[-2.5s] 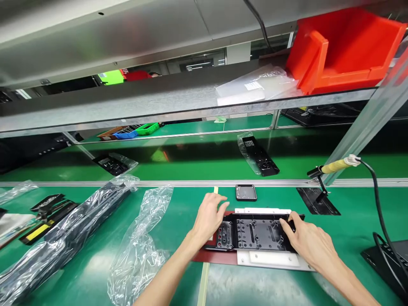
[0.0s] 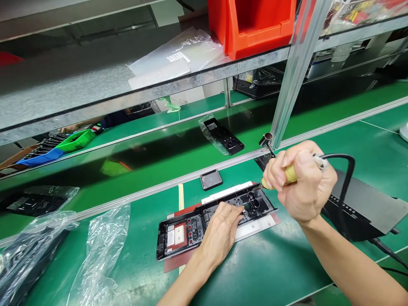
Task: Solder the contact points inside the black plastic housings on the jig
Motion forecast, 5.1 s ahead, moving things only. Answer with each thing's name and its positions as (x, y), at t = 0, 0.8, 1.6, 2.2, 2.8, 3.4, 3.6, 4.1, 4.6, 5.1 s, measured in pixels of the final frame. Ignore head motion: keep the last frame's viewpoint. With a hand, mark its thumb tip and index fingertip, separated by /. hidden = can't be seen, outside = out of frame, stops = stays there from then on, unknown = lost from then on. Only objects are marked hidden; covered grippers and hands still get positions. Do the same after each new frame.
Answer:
yellow-handled soldering iron: (290, 173) (257, 192) (248, 193) (251, 192) stops
left hand: (241, 217)/(248, 207) (221, 226)/(231, 213) (203, 184)/(202, 184) (212, 178)/(208, 177) (219, 201)/(222, 200) (229, 199)/(230, 202) (234, 198)/(238, 200) (236, 199)/(245, 202) (232, 206)/(242, 202) (221, 192)/(226, 188)
right hand: (296, 146)/(291, 164) (251, 171)/(256, 187) (242, 178)/(249, 195) (243, 180)/(249, 195) (244, 176)/(249, 190) (245, 176)/(251, 191) (246, 175)/(252, 191) (248, 176)/(251, 191) stops

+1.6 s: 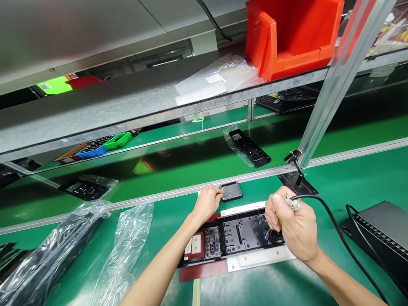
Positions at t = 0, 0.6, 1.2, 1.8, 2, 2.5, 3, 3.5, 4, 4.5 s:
yellow-handled soldering iron: (280, 214) (283, 213) (284, 214) (285, 212) (285, 212) (285, 212) (285, 212) (287, 212) (291, 212) (293, 212)
left hand: (223, 195)/(221, 194) (231, 190)/(227, 188) (242, 217)/(244, 216) (252, 216)/(252, 219) (256, 216)/(260, 218) (259, 217)/(268, 223) (253, 224)/(265, 221) (242, 207)/(247, 203) (227, 190)/(223, 187) (230, 197)/(231, 201)
right hand: (273, 197)/(279, 217) (274, 199)/(279, 216) (276, 195)/(280, 211) (277, 195)/(282, 213) (278, 195)/(283, 213) (280, 196)/(282, 212) (280, 196)/(282, 214) (282, 196)/(285, 213) (286, 195)/(289, 214) (289, 194)/(292, 212)

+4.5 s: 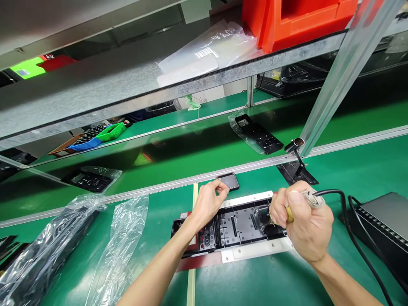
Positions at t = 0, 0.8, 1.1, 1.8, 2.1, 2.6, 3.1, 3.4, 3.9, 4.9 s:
left hand: (226, 189)/(227, 194) (251, 228)/(254, 230) (259, 231)/(260, 235) (233, 223)/(237, 230) (235, 229)/(237, 237) (237, 231)/(239, 236) (233, 240)/(242, 235) (222, 206)/(225, 205) (224, 186)/(220, 182) (234, 215)/(236, 220)

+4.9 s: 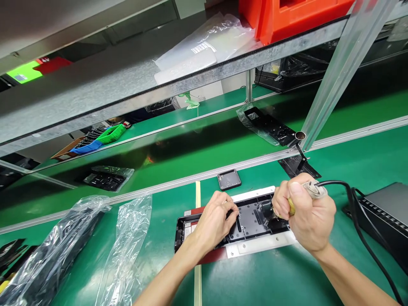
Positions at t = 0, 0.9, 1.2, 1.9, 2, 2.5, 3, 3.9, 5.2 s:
yellow-handled soldering iron: (294, 202) (295, 204) (286, 201) (268, 202) (269, 202) (270, 206) (279, 208) (283, 208) (273, 212)
left hand: (237, 210)/(240, 216) (232, 218)/(241, 211) (213, 221)/(218, 211) (216, 224)/(217, 216) (215, 224)/(216, 217) (216, 225)/(217, 217) (215, 227)/(218, 221) (214, 226)/(219, 220) outside
right hand: (288, 181)/(291, 198) (288, 183)/(291, 200) (279, 179)/(284, 196) (269, 178)/(267, 195) (267, 177)/(266, 194) (275, 178)/(266, 191) (283, 180)/(270, 171) (281, 176)/(259, 175) (268, 174)/(255, 185)

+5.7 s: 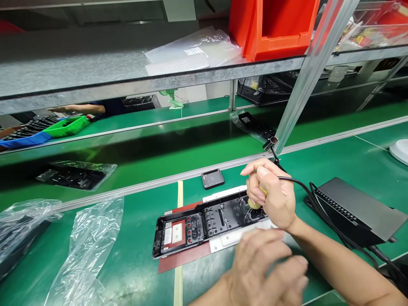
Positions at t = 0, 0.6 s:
left hand: (299, 274)/(305, 259) (230, 173)/(243, 176)
right hand: (258, 166)/(246, 175) (262, 159)/(262, 187)

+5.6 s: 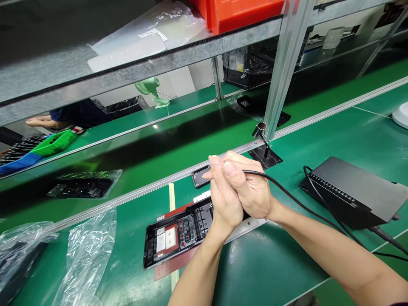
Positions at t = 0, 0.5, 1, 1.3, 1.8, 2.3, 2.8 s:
left hand: (230, 173)/(228, 156) (230, 171)/(224, 154) (230, 174)/(223, 153) (229, 172)/(214, 148) (227, 172)/(219, 147) (229, 175)/(220, 150) (232, 176)/(214, 151)

